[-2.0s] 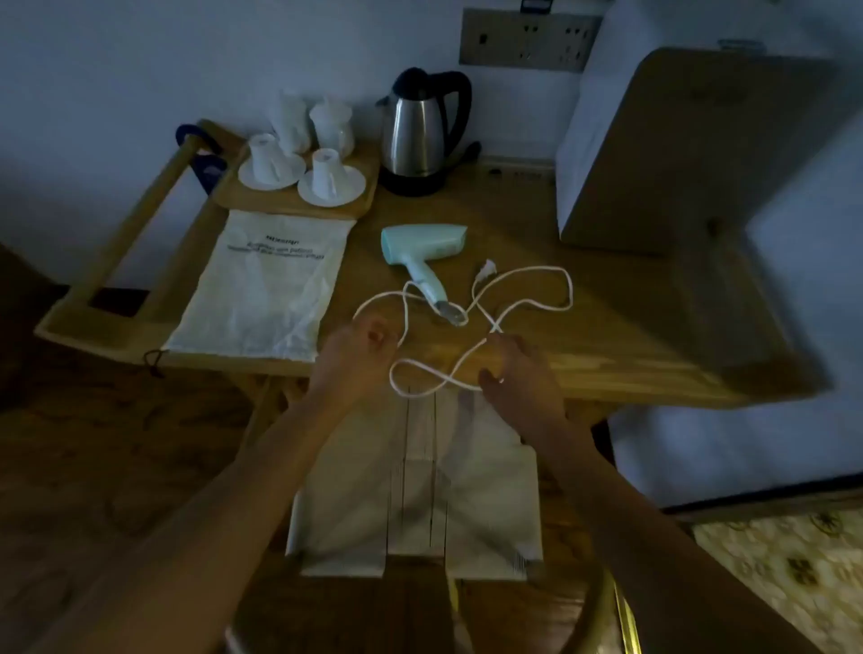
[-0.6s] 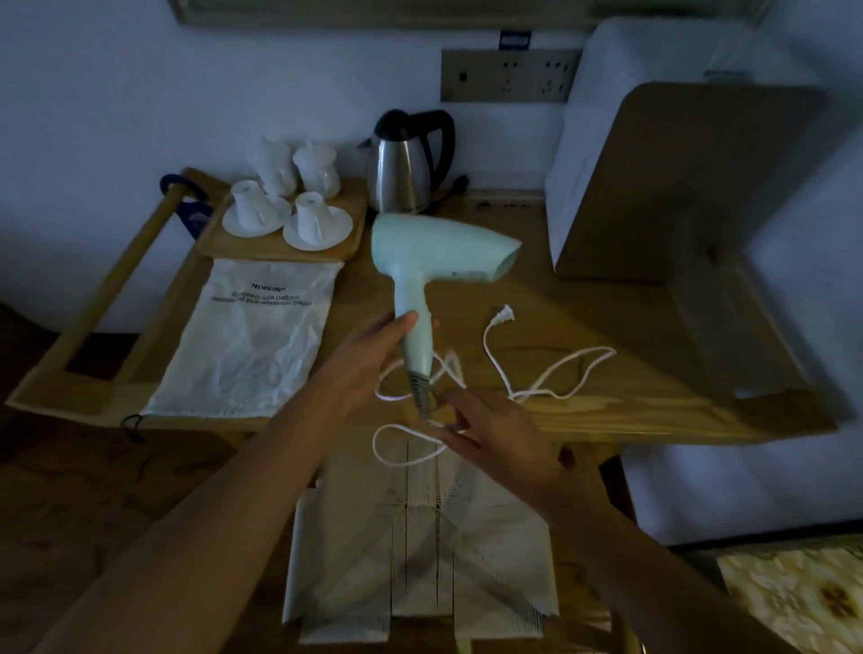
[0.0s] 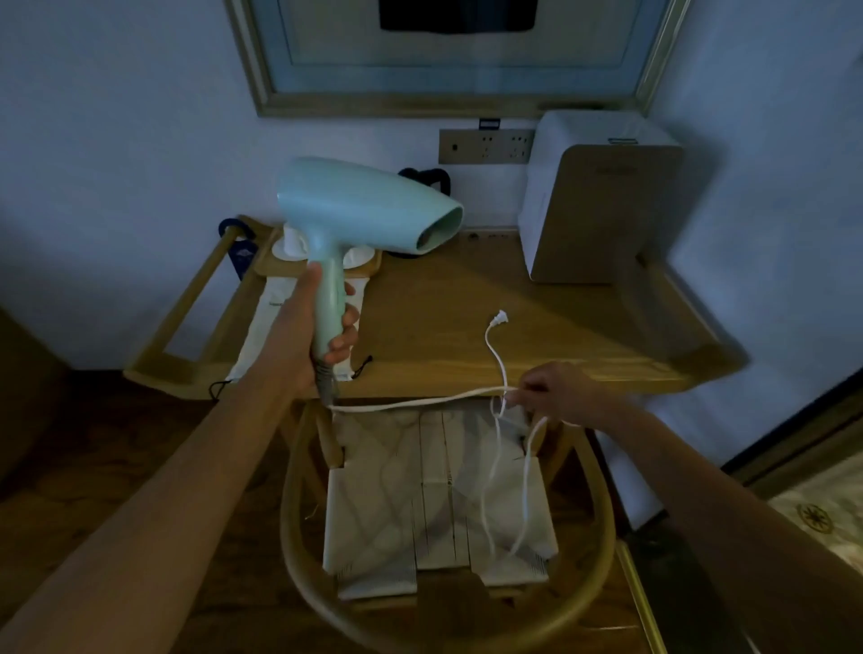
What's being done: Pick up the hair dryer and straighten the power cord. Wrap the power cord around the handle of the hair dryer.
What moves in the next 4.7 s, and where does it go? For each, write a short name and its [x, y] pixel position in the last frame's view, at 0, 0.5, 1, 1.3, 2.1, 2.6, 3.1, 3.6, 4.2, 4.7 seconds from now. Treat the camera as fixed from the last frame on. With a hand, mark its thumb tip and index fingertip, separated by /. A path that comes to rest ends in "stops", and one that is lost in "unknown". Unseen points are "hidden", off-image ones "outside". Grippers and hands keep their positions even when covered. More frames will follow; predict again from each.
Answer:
mint green hair dryer with white power cord: [351, 222] [396, 294] [474, 367] [425, 334] [414, 257] [342, 243] [287, 224] [407, 255] [428, 292] [429, 342]
left hand: [314, 259]/[350, 289] [342, 322]/[371, 347] [429, 384]/[427, 395] [389, 352]/[403, 394] [372, 291]/[401, 319] [306, 276]/[341, 307] [260, 261]/[297, 276] [367, 290]/[383, 319] [381, 319]/[398, 358] [363, 338]/[374, 394]
right hand: [501, 393]/[525, 414] [535, 286]/[545, 307] [470, 243]/[499, 253] [483, 335]/[485, 330] [430, 352]/[427, 322] [496, 396]/[497, 438] [587, 391]/[578, 409] [493, 341]/[506, 293] [441, 388]/[431, 413] [480, 377]/[483, 400]

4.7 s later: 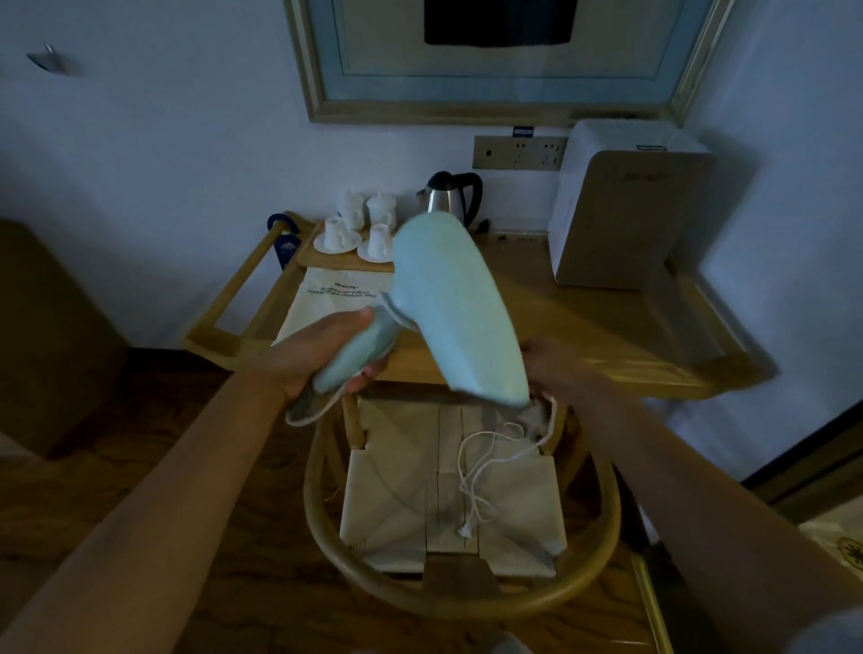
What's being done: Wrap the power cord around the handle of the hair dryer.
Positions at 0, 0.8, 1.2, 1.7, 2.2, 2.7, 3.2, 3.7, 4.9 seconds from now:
mint green hair dryer with white power cord: [442, 307] [446, 312] [429, 272] [499, 422] [454, 345] [451, 296] [504, 420] [458, 357] [504, 437]
left hand: [386, 298]/[392, 348] [408, 327]/[411, 363] [387, 299]/[413, 323] [444, 408]/[443, 412] [425, 358]/[412, 380] [405, 318]/[429, 342] [448, 401]/[440, 413] [432, 369]/[419, 391] [451, 432]/[449, 431]
right hand: [491, 353]/[493, 373] [471, 366]/[461, 370] [483, 403]/[473, 426] [474, 327]/[482, 336] [460, 358]/[452, 366] [466, 407]/[453, 424] [491, 348]/[490, 355] [465, 372]/[460, 391] [491, 369]/[494, 377]

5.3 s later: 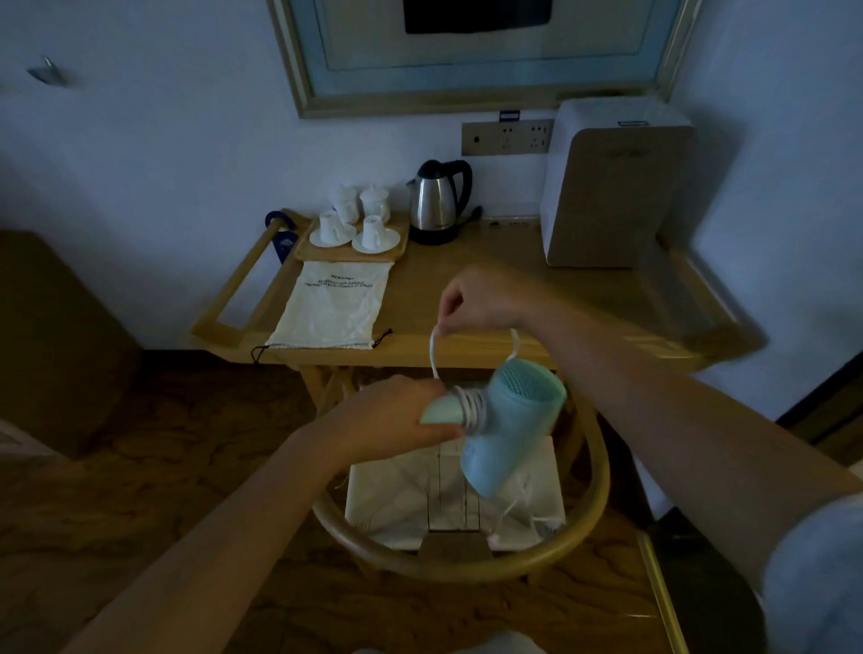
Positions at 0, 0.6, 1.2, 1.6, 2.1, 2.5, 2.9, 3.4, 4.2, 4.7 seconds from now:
mint green hair dryer with white power cord: [503, 421] [436, 319] [412, 283] [485, 418] [426, 332] [433, 322] [396, 267] [484, 434] [421, 328] [419, 303]
left hand: [463, 429]/[451, 404] [409, 338]/[412, 362] [367, 308]/[395, 332] [430, 411]/[433, 401] [414, 366]/[401, 389] [399, 336]/[405, 364] [360, 306]/[381, 330] [423, 428]/[427, 415] [405, 365]/[390, 368] [397, 335]/[399, 354]
right hand: [434, 333]/[439, 331] [459, 363]/[463, 386] [474, 400]/[467, 424] [454, 332]/[466, 341] [418, 342]/[428, 347] [451, 377]/[457, 386] [469, 399]/[462, 418] [455, 334]/[455, 339] [434, 380]/[439, 391] [453, 410]/[448, 411]

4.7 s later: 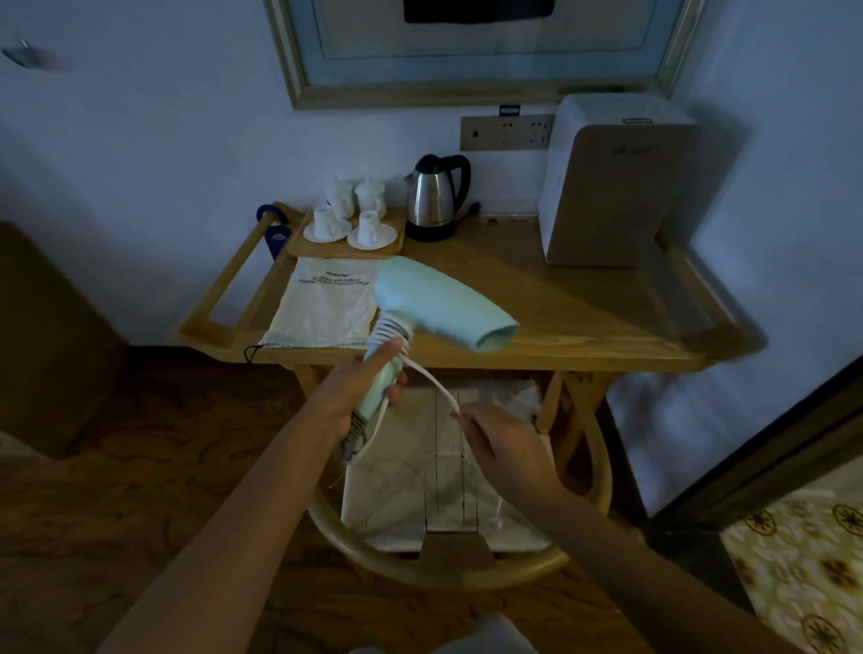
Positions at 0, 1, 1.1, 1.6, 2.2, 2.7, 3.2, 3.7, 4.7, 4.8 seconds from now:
mint green hair dryer with white power cord: [425, 306] [516, 460] [516, 463] [457, 330] [430, 268] [419, 233] [397, 224] [375, 234] [469, 274] [486, 313]
left hand: [403, 339]/[404, 359] [456, 468]/[453, 441] [461, 473]/[451, 447] [441, 363]/[423, 369] [404, 293]/[411, 333] [391, 263]/[401, 298] [369, 253]/[380, 284] [345, 260]/[362, 284] [412, 287]/[440, 327] [422, 307]/[430, 356]
right hand: [461, 418]/[455, 418] [450, 343]/[467, 346] [441, 342]/[457, 344] [469, 352]/[475, 364] [505, 392]/[505, 410] [546, 362]/[551, 366] [535, 396]/[533, 396] [539, 405]/[546, 418] [493, 392]/[482, 406] [491, 391]/[488, 395]

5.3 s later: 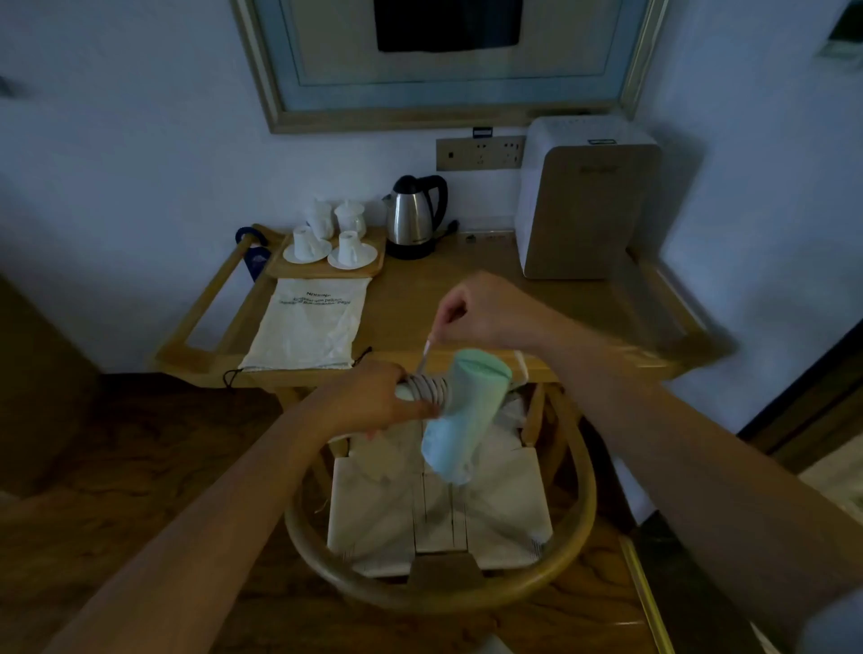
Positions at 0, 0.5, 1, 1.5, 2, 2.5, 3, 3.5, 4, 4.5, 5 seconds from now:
mint green hair dryer with white power cord: [461, 405] [452, 319] [429, 309] [492, 455] [449, 376] [434, 339] [414, 303] [474, 424] [472, 416] [451, 337] [479, 338]
left hand: [440, 410]/[413, 403] [410, 327]/[420, 368] [371, 317]/[400, 358] [444, 435]/[441, 432] [424, 367]/[406, 396] [425, 355]/[400, 372] [368, 321]/[394, 354] [418, 401]/[422, 413] [440, 434]/[417, 437] [432, 376]/[424, 396] [438, 357]/[455, 392]
right hand: [423, 336]/[427, 336] [447, 372]/[449, 388] [488, 408]/[486, 426] [469, 338]/[474, 343] [446, 341]/[439, 355] [443, 358]/[434, 367] [461, 426]/[451, 442] [476, 359]/[471, 362] [400, 344]/[405, 348] [440, 378]/[451, 401] [443, 371]/[440, 391]

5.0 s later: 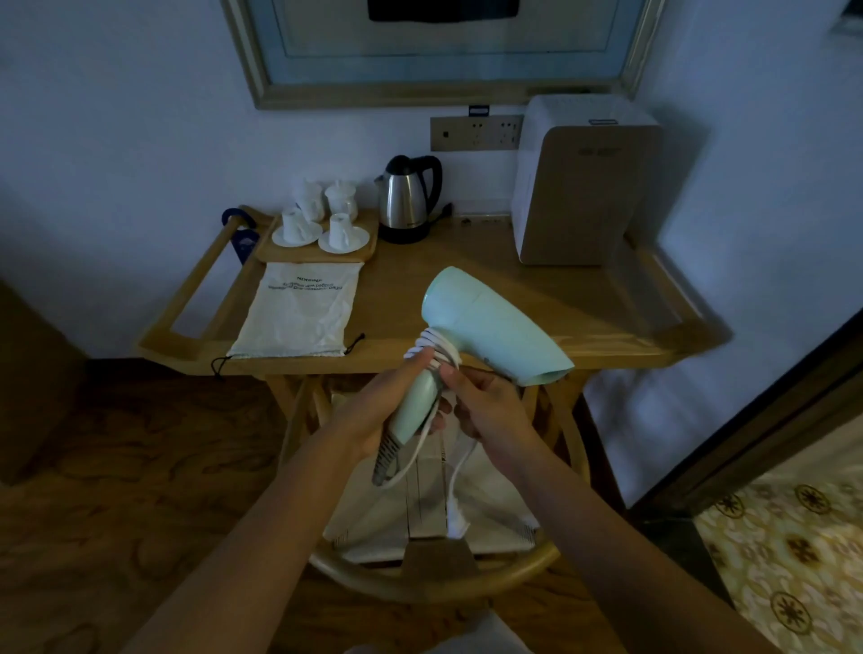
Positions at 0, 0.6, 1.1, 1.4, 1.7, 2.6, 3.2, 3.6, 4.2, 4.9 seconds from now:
mint green hair dryer with white power cord: [476, 328] [462, 319] [470, 331] [452, 308] [461, 318] [455, 333] [445, 323] [433, 309] stops
left hand: [433, 348]/[450, 383] [413, 377]/[402, 380] [421, 362]/[429, 385] [397, 347]/[420, 387] [381, 348]/[407, 395] [393, 369]/[415, 388] [402, 369]/[422, 399] [407, 369]/[431, 385] [416, 372]/[439, 381] [411, 371]/[440, 386]
right hand: [438, 363]/[435, 384] [410, 342]/[415, 368] [463, 389]/[461, 408] [474, 421]/[458, 437] [475, 414]/[478, 420] [434, 388]/[437, 393] [466, 405]/[471, 418] [429, 444]/[431, 450] [440, 417]/[448, 419] [437, 440]/[449, 411]

